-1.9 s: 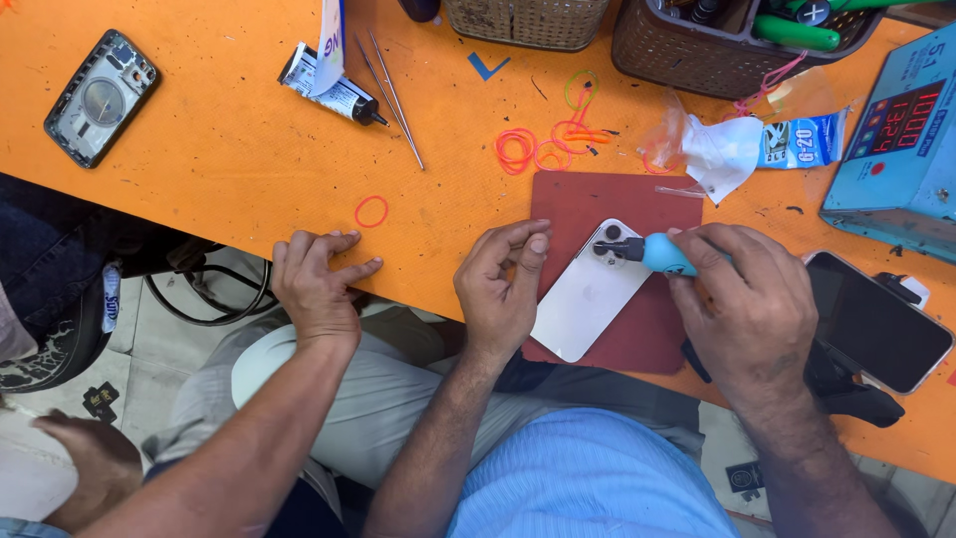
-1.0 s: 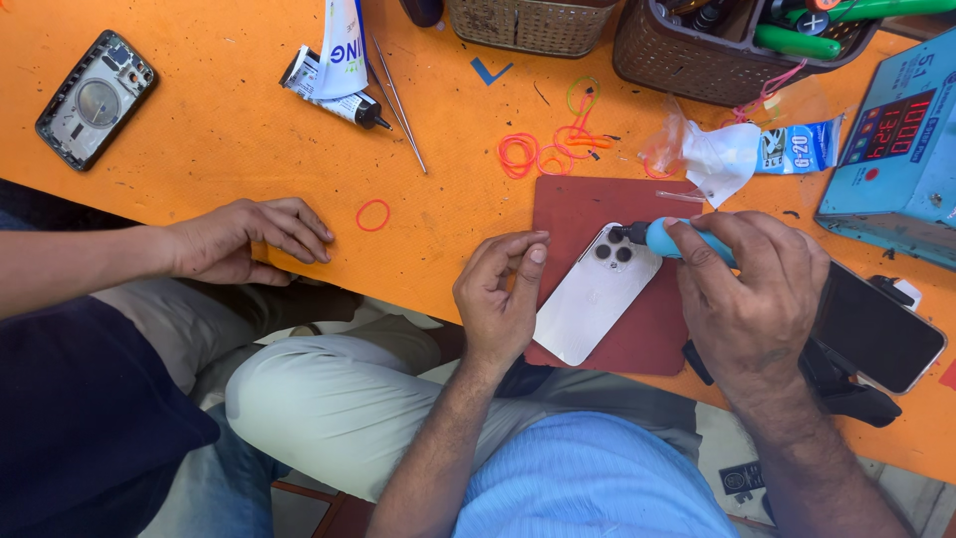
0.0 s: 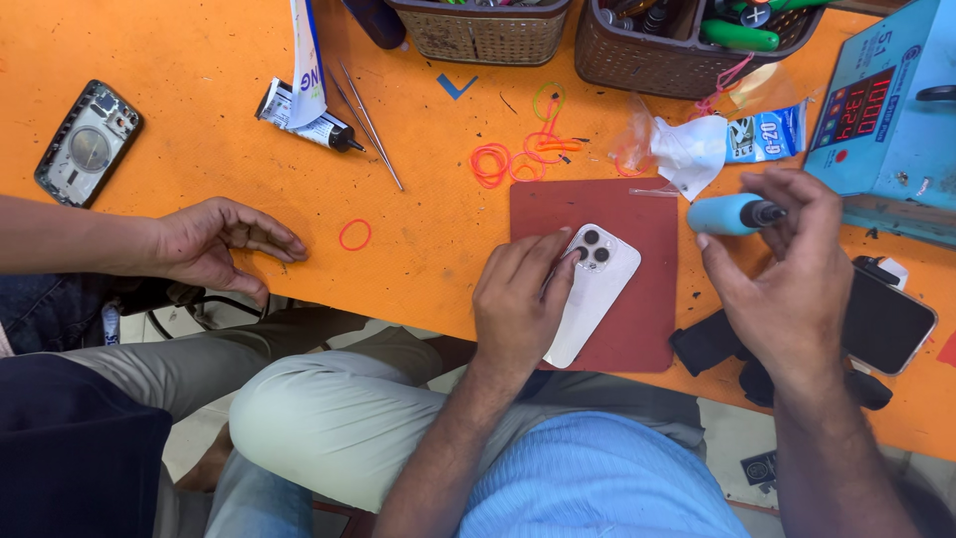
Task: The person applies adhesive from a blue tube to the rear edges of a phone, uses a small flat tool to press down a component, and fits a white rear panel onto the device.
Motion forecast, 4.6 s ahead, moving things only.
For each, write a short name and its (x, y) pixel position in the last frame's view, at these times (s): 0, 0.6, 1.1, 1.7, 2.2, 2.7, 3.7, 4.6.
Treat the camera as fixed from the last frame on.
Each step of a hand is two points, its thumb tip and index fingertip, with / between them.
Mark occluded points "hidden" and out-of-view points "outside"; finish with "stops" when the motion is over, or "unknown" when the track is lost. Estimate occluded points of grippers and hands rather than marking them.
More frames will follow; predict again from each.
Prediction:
small flat metal blade: hidden (565, 236) (557, 233) (524, 290) (526, 287) (527, 284) (567, 300) (577, 307)
left hand: (572, 258)/(562, 234) (560, 243)/(553, 241) (554, 246)/(549, 239) (519, 302)/(515, 285) (527, 306)/(524, 294) (526, 296)/(523, 292) (561, 313)/(555, 305) (566, 321)/(561, 311)
right hand: (706, 227)/(771, 183) (594, 353)/(624, 267) (581, 340)/(568, 211) (585, 336)/(565, 217) (584, 334)/(569, 215) (596, 337)/(544, 251) (597, 327)/(587, 274) (599, 334)/(597, 283)

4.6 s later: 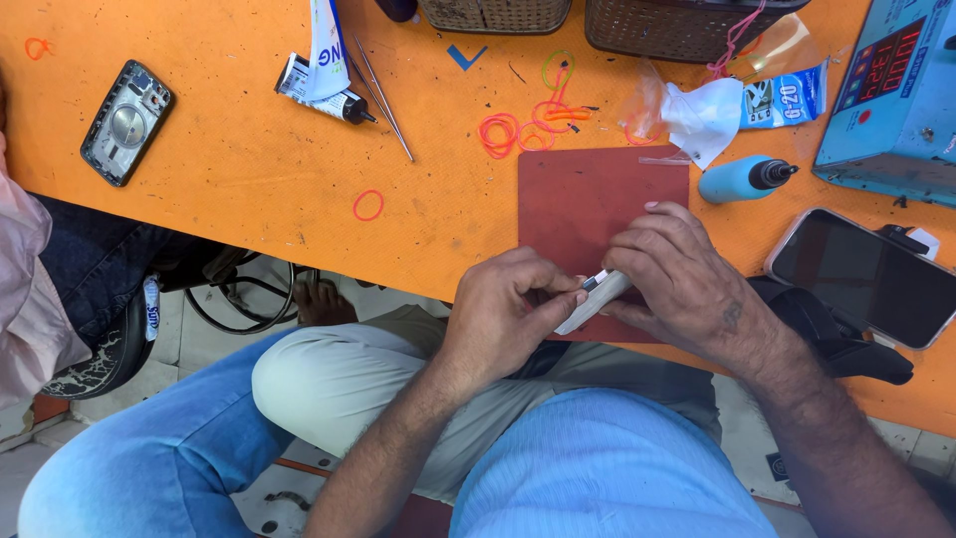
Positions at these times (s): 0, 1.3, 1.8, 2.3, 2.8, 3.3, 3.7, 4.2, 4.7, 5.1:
left hand: (577, 298)/(572, 288) (585, 294)/(580, 290) (583, 294)/(577, 289) (587, 302)/(583, 292) (574, 315)/(577, 293) (571, 298)/(576, 284) (573, 292)/(576, 287) (572, 288)/(574, 284) (566, 316)/(573, 296) (564, 313)/(568, 300)
right hand: (613, 313)/(609, 259) (607, 305)/(627, 270) (606, 309)/(622, 269) (610, 310)/(621, 271) (614, 315)/(619, 270) (607, 313)/(620, 271) (604, 309)/(613, 274) (602, 306)/(603, 276) stops

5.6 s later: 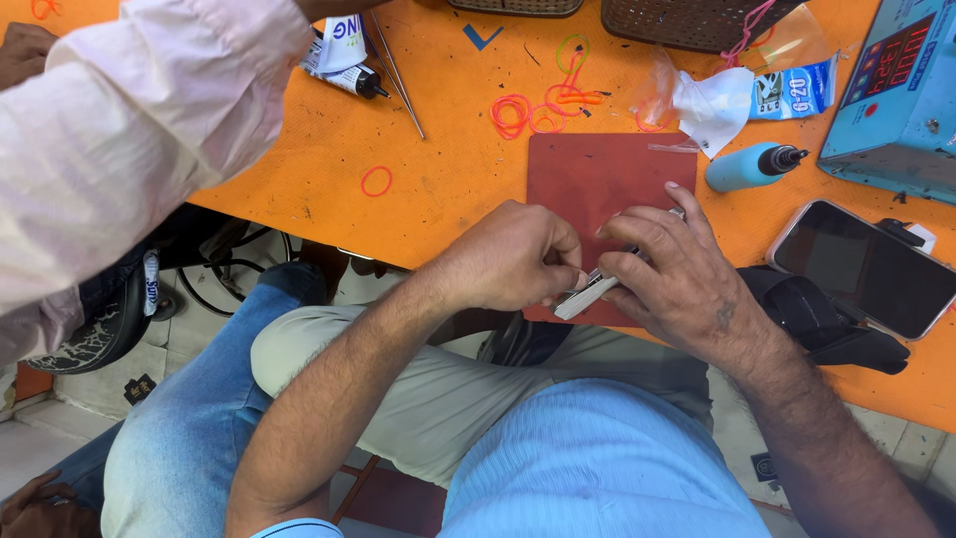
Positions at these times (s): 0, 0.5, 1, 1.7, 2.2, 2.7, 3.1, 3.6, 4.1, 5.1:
white smartphone: (615, 272) (617, 271) (614, 271) (606, 241) (610, 254) (612, 257) (607, 264) (607, 269) (611, 271) (626, 258)
small flat metal blade: hidden hidden hidden (502, 228) (514, 225) (503, 242) (537, 228) (549, 226) (549, 230) (549, 240)
left hand: (574, 282)/(565, 280) (576, 298)/(566, 294) (567, 287)/(561, 282) (503, 240)/(493, 219) (510, 241)/(499, 206) (501, 255)/(491, 234) (530, 241)/(525, 221) (541, 241)/(536, 233) (550, 245)/(547, 237) (543, 250)/(532, 245)
right hand: (606, 298)/(608, 266) (612, 300)/(607, 261) (605, 298)/(603, 258) (590, 286)/(595, 200) (597, 310)/(666, 190) (588, 296)/(616, 201) (588, 301)/(622, 224) (584, 304)/(619, 230) (582, 305)/(615, 226) (578, 278)/(590, 207)

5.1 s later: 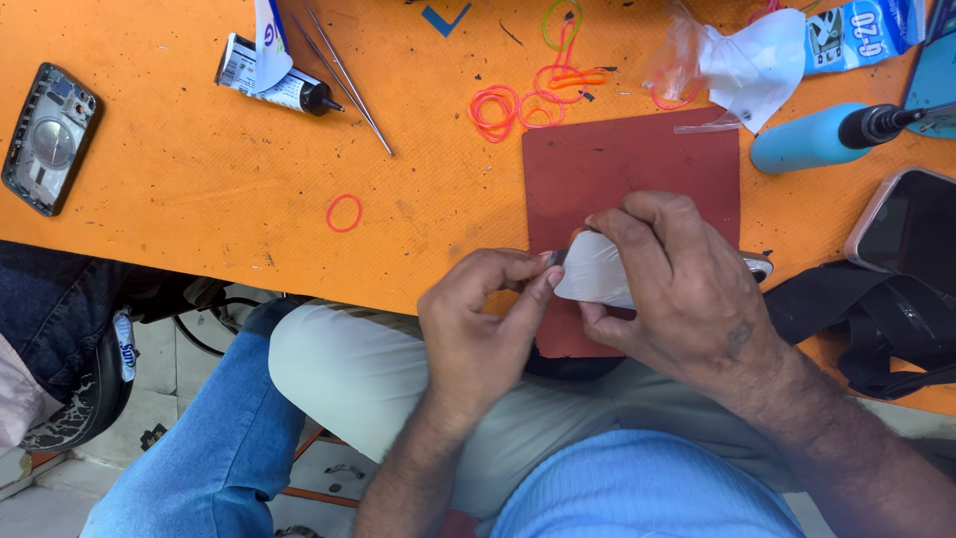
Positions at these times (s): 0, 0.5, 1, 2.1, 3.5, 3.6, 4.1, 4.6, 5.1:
white smartphone: (654, 272) (660, 273) (658, 268) (667, 269) (675, 243) stops
small flat metal blade: (556, 259) (561, 290) (562, 283) stops
left hand: (550, 272)/(536, 266) (552, 306)/(543, 297) (554, 299)/(542, 293) (559, 292)/(546, 288) (556, 294)/(551, 274) (554, 297)/(552, 275) (562, 295)/(552, 278) (550, 312)/(557, 278) (568, 297)/(559, 282)
right hand: (596, 297)/(604, 216) (598, 314)/(585, 253) (597, 312)/(582, 250) (594, 299)/(594, 247) (595, 284)/(611, 267) (597, 285)/(614, 271) stops

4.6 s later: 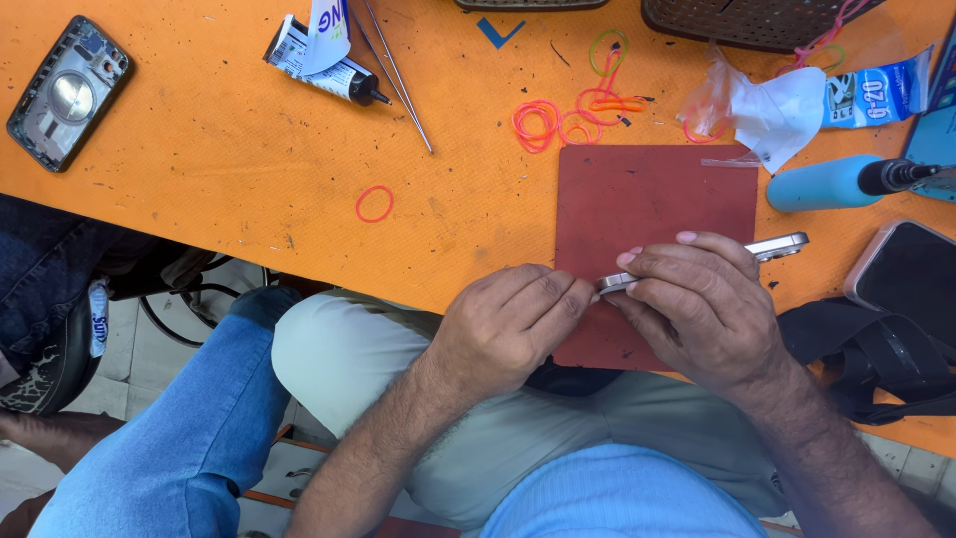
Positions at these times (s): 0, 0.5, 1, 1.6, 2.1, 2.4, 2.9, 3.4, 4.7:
white smartphone: (698, 265) (695, 259) (698, 259) (700, 264) (697, 256) (692, 251) (666, 248) stops
small flat metal blade: (588, 286) (587, 288) hidden hidden hidden (545, 260) (541, 240) (542, 242) (552, 256)
small white glass shard: hidden hidden hidden hidden hidden hidden hidden (631, 201) (654, 192)
left hand: (569, 316)/(581, 284) (586, 304)/(580, 289) (588, 292)/(579, 283) (578, 311)/(583, 284) (584, 324)/(598, 294) (558, 275)/(546, 267) (541, 251)/(534, 239) (542, 256)/(530, 227) (548, 267)/(538, 242)
right hand: (616, 299)/(638, 288) (612, 295)/(638, 287) (609, 293)/(634, 281) (615, 295)/(634, 288) (620, 290)/(636, 282) (611, 290)/(640, 260) (600, 281)/(599, 240) (635, 221)/(639, 196) (600, 271)/(604, 252)

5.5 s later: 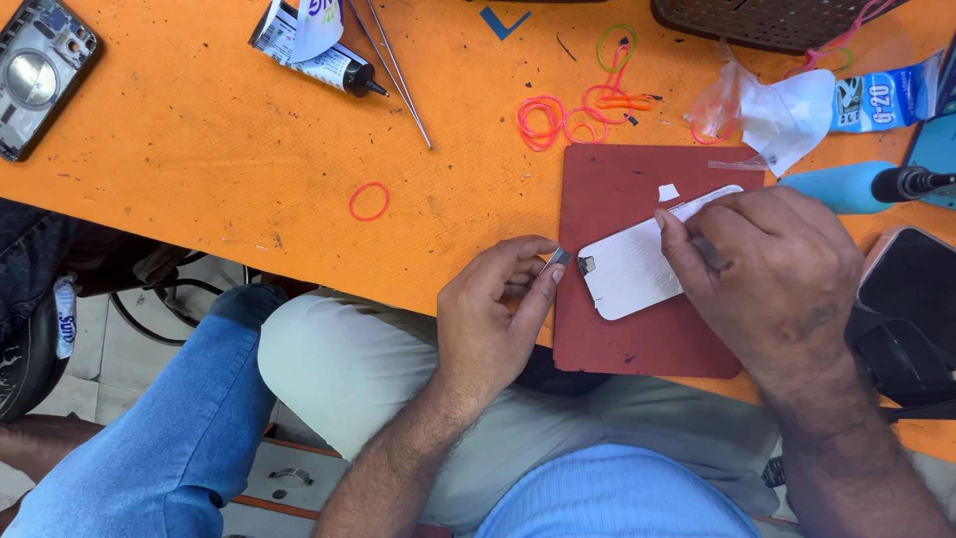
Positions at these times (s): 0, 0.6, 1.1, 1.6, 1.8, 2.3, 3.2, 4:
white smartphone: (669, 254) (667, 255) (688, 263) (681, 262) (670, 267) (656, 263) stops
small flat metal blade: (560, 259) (555, 254) (576, 268) (625, 241) (592, 236) (605, 218) (616, 227) (609, 229)
left hand: (553, 272)/(547, 246) (550, 272)/(546, 242) (559, 279)/(559, 263) (592, 266)/(610, 241) (575, 251)/(578, 228) (586, 228)/(595, 205) (593, 243)/(593, 230) (570, 258)/(585, 233)
right hand: (667, 219)/(694, 224) (645, 324)/(623, 224) (625, 314)/(636, 241) (620, 309)/(654, 216) (618, 322)/(631, 217) (632, 325)/(664, 181) (628, 323)/(667, 179) (629, 321)/(667, 191)

